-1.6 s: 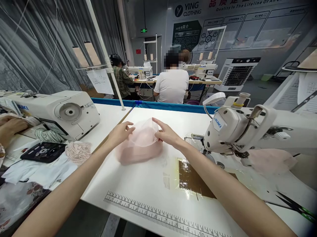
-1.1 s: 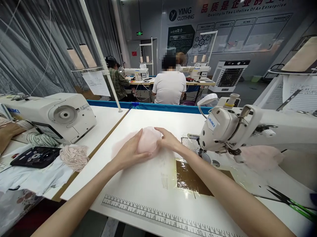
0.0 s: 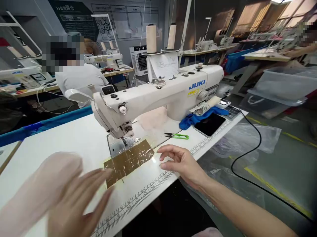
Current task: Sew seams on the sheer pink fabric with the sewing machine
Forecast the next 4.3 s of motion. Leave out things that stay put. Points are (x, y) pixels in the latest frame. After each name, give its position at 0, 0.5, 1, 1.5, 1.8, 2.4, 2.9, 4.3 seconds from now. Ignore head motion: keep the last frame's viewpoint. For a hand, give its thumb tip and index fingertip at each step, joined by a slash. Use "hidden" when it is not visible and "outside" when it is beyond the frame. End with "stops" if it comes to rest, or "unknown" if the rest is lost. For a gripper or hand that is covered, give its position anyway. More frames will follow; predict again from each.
left hand: (119, 190)/(123, 173) (163, 163)/(163, 162) (168, 163)/(169, 166) (167, 168)/(166, 172) (164, 165)/(162, 169) (160, 154)/(158, 160) (173, 160)/(175, 158) (190, 166)/(187, 174)
right hand: (161, 167)/(158, 153) (171, 162)/(170, 149) (177, 164)/(174, 153) (176, 169)/(172, 155) (177, 167)/(172, 153) (183, 163)/(179, 149) (188, 158)/(184, 147) (208, 150)/(204, 141)

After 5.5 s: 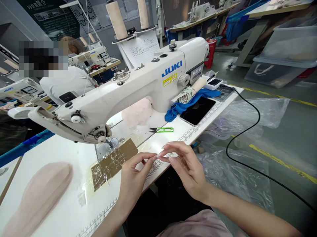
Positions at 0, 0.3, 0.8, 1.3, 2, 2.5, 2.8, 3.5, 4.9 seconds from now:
sheer pink fabric piece: hidden hidden hidden hidden (131, 119) (130, 122) (128, 128) (129, 173) (108, 194)
left hand: (155, 157)/(157, 158) (155, 158)/(156, 158) (153, 159)/(155, 158) (152, 167)/(154, 169) (132, 158)/(134, 160) (128, 153)/(129, 159) (128, 153)/(131, 156) (130, 169)/(128, 169) (104, 179)/(105, 176)
right hand: (173, 159)/(169, 145) (171, 165)/(170, 143) (166, 163)/(159, 148) (156, 173)/(157, 167) (137, 120)/(131, 122) (129, 116)/(131, 118) (131, 125)/(129, 128) (122, 169)/(148, 166) (102, 178)/(109, 172)

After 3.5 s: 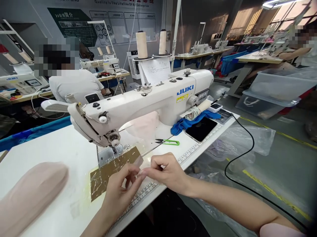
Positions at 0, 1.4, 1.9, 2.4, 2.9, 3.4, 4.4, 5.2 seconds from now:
sheer pink fabric piece: (144, 181) (119, 202) (118, 196) (112, 180) (116, 172) (115, 170) (113, 173) (118, 170)
left hand: (142, 177)/(138, 178) (115, 185)/(113, 183) (111, 173)/(115, 171) (113, 167)/(109, 165) (113, 164)/(117, 163) (112, 165)/(117, 165) (113, 169)/(115, 169) (115, 169)/(117, 164)
right hand: (141, 175)/(161, 176) (112, 183)/(117, 178) (127, 170)/(123, 167) (110, 168)/(116, 167) (118, 160)/(115, 159) (117, 160)/(116, 162) (120, 165)/(116, 171) (118, 156)/(119, 159)

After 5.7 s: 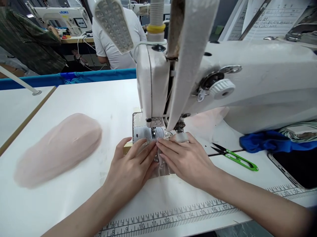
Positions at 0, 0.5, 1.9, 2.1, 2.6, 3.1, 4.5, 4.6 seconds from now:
sheer pink fabric piece: (159, 163) (159, 159) (159, 158) (159, 159) (159, 151) (160, 144) (156, 142) (156, 143)
left hand: (157, 159)/(161, 147) (157, 157)/(159, 142) (158, 161)/(155, 147) (158, 176)/(152, 164) (146, 154)/(156, 147) (154, 146)/(148, 161) (149, 149)/(158, 141) (149, 148)/(157, 141)
right hand: (163, 151)/(157, 142) (163, 147)/(159, 140) (164, 157)/(164, 152) (172, 176)/(174, 174) (169, 156)/(171, 159) (168, 142)/(164, 144) (169, 141)/(162, 145) (168, 140)/(161, 144)

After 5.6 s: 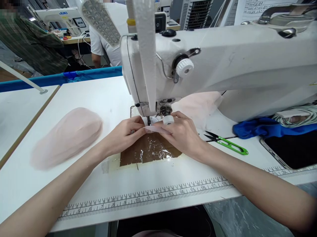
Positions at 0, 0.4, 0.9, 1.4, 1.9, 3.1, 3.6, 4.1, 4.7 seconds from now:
sheer pink fabric piece: (153, 128) (152, 135) (152, 134) (151, 131) (150, 131) (148, 127) (148, 127) (145, 128) (151, 142)
left hand: (147, 127)/(145, 140) (146, 144)/(153, 139) (145, 144)/(153, 138) (144, 135)/(152, 129) (144, 140)/(150, 134) (143, 134)/(149, 128) (144, 132)/(149, 126) (147, 138)/(144, 138) (144, 136)/(152, 131)
right hand: (155, 126)/(156, 130) (158, 138)/(156, 142) (161, 138)/(155, 142) (161, 130)/(155, 133) (159, 134)/(153, 134) (158, 129)/(153, 130) (160, 129)/(155, 130) (166, 130)/(154, 130) (160, 133)/(157, 135)

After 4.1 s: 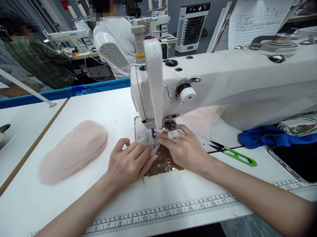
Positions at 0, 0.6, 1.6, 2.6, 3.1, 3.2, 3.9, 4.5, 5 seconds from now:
sheer pink fabric piece: (150, 140) (156, 154) (158, 152) (156, 152) (154, 151) (154, 152) (157, 152) (157, 149) (156, 146)
left hand: (152, 150)/(149, 150) (150, 148)/(157, 143) (159, 156)/(158, 140) (152, 158)/(156, 151) (149, 151)/(158, 142) (151, 152)/(158, 145) (151, 158)/(157, 148) (151, 155)/(158, 145) (150, 157)/(157, 148)
right hand: (171, 141)/(158, 141) (165, 145)/(162, 147) (163, 143)/(159, 138) (161, 160)/(158, 152) (163, 149)/(160, 151) (163, 151)/(160, 154) (167, 153)/(162, 160) (167, 150)/(161, 155) (165, 152)/(160, 154)

